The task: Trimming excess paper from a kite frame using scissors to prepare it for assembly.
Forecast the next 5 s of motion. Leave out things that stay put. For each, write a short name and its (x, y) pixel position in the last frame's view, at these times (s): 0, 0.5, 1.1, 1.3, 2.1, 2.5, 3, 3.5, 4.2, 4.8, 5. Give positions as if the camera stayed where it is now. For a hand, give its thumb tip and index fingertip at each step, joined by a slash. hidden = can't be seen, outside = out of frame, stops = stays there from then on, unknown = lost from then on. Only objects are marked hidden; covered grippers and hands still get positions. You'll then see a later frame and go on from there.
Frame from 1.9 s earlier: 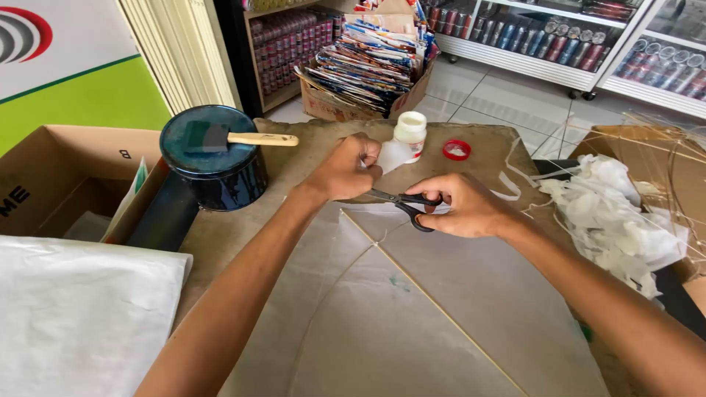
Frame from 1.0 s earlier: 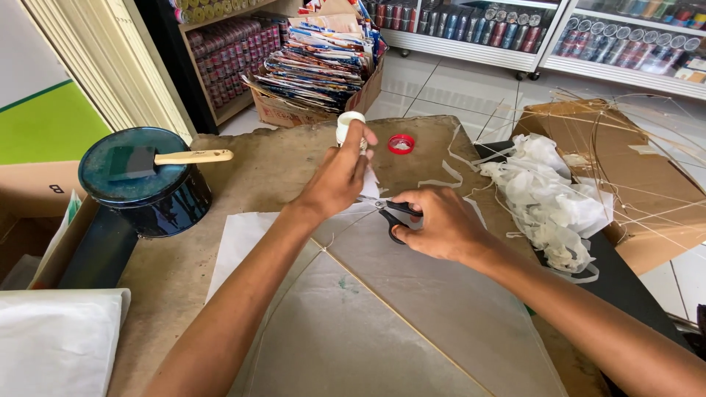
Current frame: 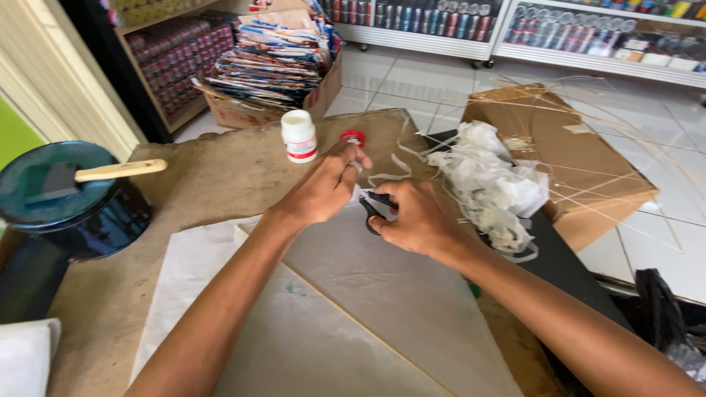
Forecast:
black-handled scissors: (373, 206) (410, 196) (411, 194) (413, 194) (412, 193) (413, 192) (417, 199) (420, 201) (362, 194) (318, 204) (322, 204)
left hand: (349, 164)/(367, 168) (410, 160)/(427, 141) (414, 144)/(423, 133) (408, 145)/(419, 133) (417, 149)/(430, 135) (425, 139)/(432, 126) (448, 132)/(466, 110) (501, 135)/(504, 105) (299, 210)/(301, 209) (226, 232)/(231, 220) (245, 251)/(243, 243)
right hand: (374, 223)/(374, 192) (413, 204)/(416, 184) (418, 202)/(427, 191) (419, 202)/(428, 192) (419, 203)/(427, 194) (420, 203)/(430, 194) (425, 205)/(432, 200) (439, 205)/(438, 203) (372, 214)/(372, 186) (334, 219)/(320, 192) (338, 220)/(324, 195)

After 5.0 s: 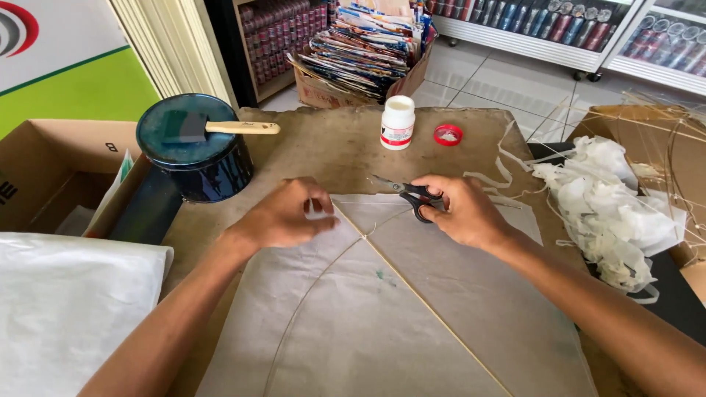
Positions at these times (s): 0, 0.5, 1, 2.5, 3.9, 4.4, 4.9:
black-handled scissors: (410, 194) (425, 197) (441, 197) (452, 191) (489, 176) stops
white paper kite with bamboo frame: (403, 303) (406, 310) (393, 304) (367, 295) (357, 289) stops
left hand: (336, 224)/(332, 216) (358, 251)/(371, 244) (362, 235)/(374, 229) (411, 253)/(422, 263) (420, 198)/(420, 199) (426, 205)/(429, 209) (428, 201)/(437, 196)
right hand: (424, 213)/(414, 185) (439, 215)/(431, 190) (454, 217)/(445, 191) (464, 213)/(460, 185) (491, 202)/(501, 173) (489, 195)/(503, 169) (487, 201)/(505, 172)

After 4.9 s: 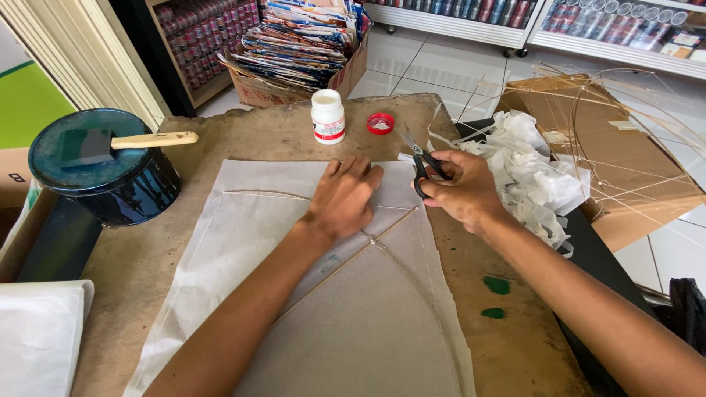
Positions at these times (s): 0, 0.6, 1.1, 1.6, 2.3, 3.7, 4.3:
black-handled scissors: (420, 161) (427, 157) (442, 149) (447, 142) (458, 189) (438, 200) (442, 200)
left hand: (364, 193)/(372, 187) (387, 170)/(389, 168) (391, 171)/(394, 166) (387, 173)/(387, 166) (381, 166)/(387, 151) (395, 172)/(397, 164) (401, 170)/(406, 166)
right hand: (416, 186)/(431, 155) (425, 182)/(437, 155) (430, 162)/(442, 145) (430, 145)/(443, 137) (456, 206)/(459, 194) (454, 222)/(443, 192) (453, 219)/(444, 192)

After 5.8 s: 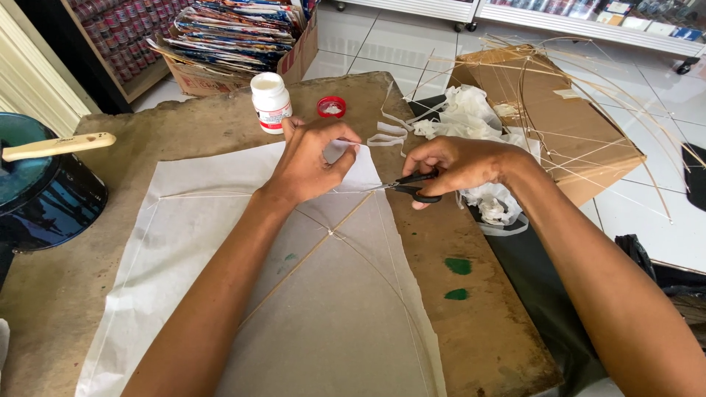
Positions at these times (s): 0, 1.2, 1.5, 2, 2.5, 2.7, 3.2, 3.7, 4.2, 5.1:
black-handled scissors: (403, 185) (404, 177) (400, 178) (399, 180) (401, 182) (400, 181) (399, 183) (392, 182) (388, 182) (385, 183)
right hand: (412, 206)/(403, 181) (410, 198)/(406, 177) (407, 198)/(402, 176) (408, 201)/(403, 177) (413, 198)/(401, 177) (413, 197)/(403, 176) (413, 199)/(402, 178) (403, 197)/(392, 175) (401, 197)/(390, 175) (397, 195)/(384, 174)

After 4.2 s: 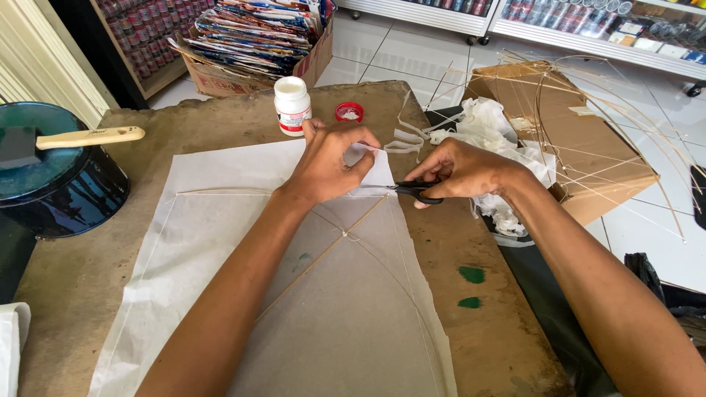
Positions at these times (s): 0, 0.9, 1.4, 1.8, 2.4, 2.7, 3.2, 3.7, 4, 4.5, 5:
black-handled scissors: (405, 189) (401, 189) (395, 188) (393, 189) (390, 191) (385, 191) (379, 190) (374, 190) (372, 190) (369, 194) (362, 194)
left hand: (370, 158)/(378, 153) (371, 158)/(376, 153) (368, 158)/(375, 153) (369, 158)/(375, 153) (369, 159)/(375, 153) (370, 158)/(376, 153) (370, 157)/(376, 151) (345, 161)/(351, 141) (308, 163)/(312, 146) (301, 156)/(309, 142) (301, 154)/(303, 151)
right hand: (417, 203)/(406, 181) (413, 201)/(400, 180) (405, 198)/(393, 177) (400, 200)/(386, 179) (397, 200)/(386, 186) (389, 201)/(387, 194) (383, 200)/(394, 194) (384, 202)/(396, 197) (384, 203)/(392, 197) (377, 208)/(384, 196) (368, 208)/(373, 195)

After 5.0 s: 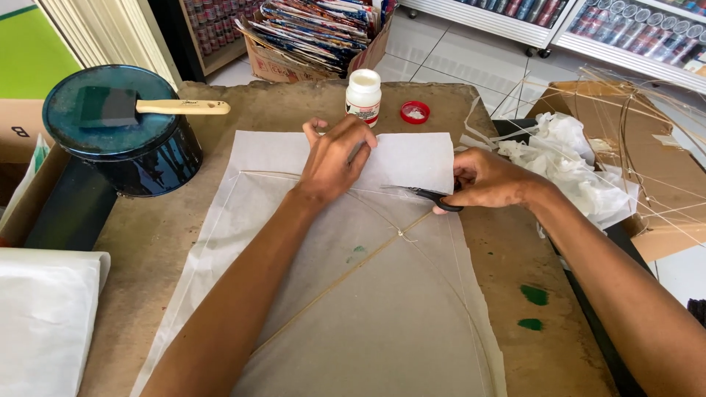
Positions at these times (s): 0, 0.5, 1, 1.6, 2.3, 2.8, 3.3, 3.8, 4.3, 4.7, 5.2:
black-handled scissors: (428, 195) (428, 193) (428, 193) (419, 193) (419, 191) (412, 190) (410, 187) (407, 186) (404, 188) stops
right hand: (433, 210)/(438, 198) (433, 208)/(430, 193) (434, 207)/(426, 193) (426, 206)/(424, 194) (423, 203)/(422, 194) (420, 204)/(415, 186) (417, 204)/(411, 166) (406, 211)/(406, 164) (403, 212)/(401, 161) (408, 206)/(411, 178) (407, 198)/(410, 189)

